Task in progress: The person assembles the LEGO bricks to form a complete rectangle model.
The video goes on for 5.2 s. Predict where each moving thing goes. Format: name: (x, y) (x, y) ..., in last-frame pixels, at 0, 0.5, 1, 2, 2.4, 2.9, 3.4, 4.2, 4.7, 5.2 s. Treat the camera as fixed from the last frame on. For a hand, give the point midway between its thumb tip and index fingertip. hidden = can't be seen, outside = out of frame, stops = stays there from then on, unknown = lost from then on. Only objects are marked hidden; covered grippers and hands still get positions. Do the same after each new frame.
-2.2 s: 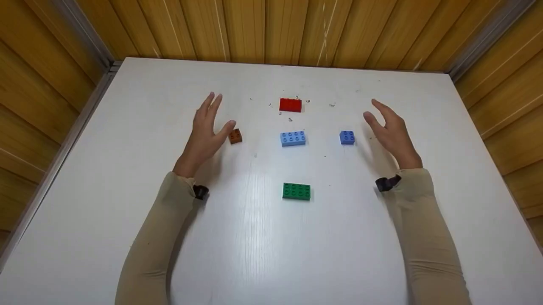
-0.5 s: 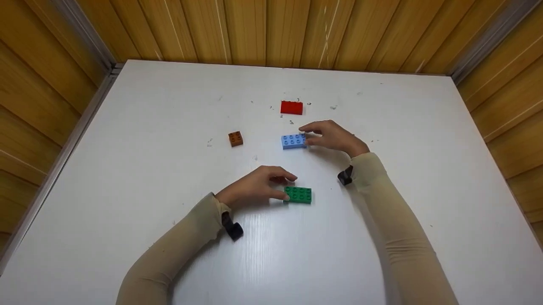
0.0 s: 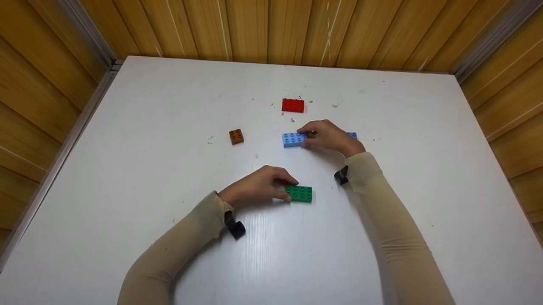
green 2x4 LEGO brick: (299, 194) (297, 192) (292, 185) (284, 170) (283, 166) (282, 161) (282, 158) stops
light blue 2x4 LEGO brick: (294, 139) (296, 140) (297, 142) (302, 145) (305, 147) (306, 149) (307, 152) stops
left hand: (299, 195) (298, 194) (292, 188) (285, 172) (284, 167) (282, 163) (282, 160) stops
right hand: (304, 141) (305, 143) (306, 145) (311, 149) (314, 151) (316, 153) (317, 156) stops

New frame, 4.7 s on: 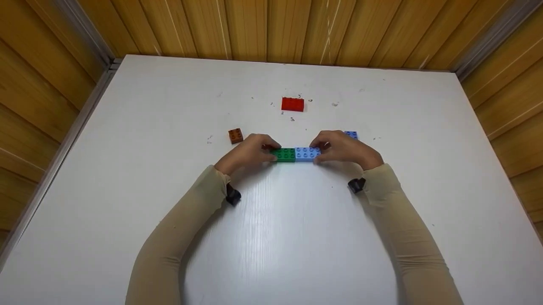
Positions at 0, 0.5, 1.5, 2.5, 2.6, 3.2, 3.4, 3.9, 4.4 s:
right hand: (318, 158) (318, 158) (317, 147) (305, 110) (304, 109) (298, 108) (299, 109) (299, 113) (301, 115)

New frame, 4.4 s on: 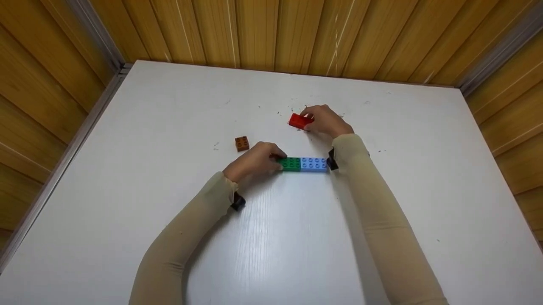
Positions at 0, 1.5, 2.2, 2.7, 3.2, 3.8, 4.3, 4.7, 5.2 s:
red 2x4 LEGO brick: (300, 122) (308, 138) (307, 153) (305, 159) stops
right hand: (307, 125) (317, 143) (317, 158) (314, 163) stops

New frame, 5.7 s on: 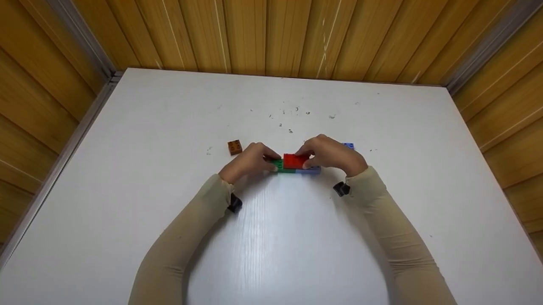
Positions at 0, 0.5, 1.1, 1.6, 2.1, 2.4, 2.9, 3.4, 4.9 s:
left hand: (283, 167) (283, 168) (283, 167) (283, 168) (284, 168) (284, 168) (282, 166) (269, 154) (245, 152)

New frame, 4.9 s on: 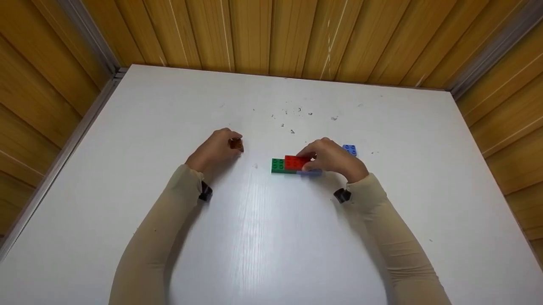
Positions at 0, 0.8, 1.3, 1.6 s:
brown 2x2 LEGO brick: (237, 145) (237, 144) (245, 145) (251, 145)
left hand: (246, 151) (245, 148) (254, 151) (260, 151)

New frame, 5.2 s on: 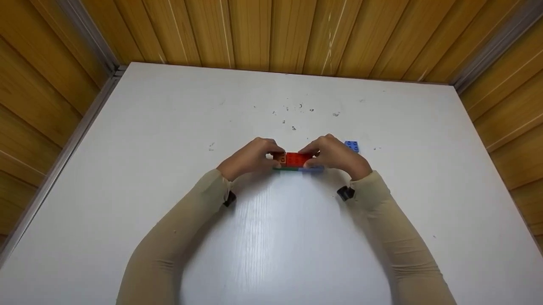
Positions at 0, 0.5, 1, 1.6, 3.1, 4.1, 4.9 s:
right hand: (306, 164) (306, 164) (306, 165) (306, 164) (327, 154) (347, 151) (356, 150)

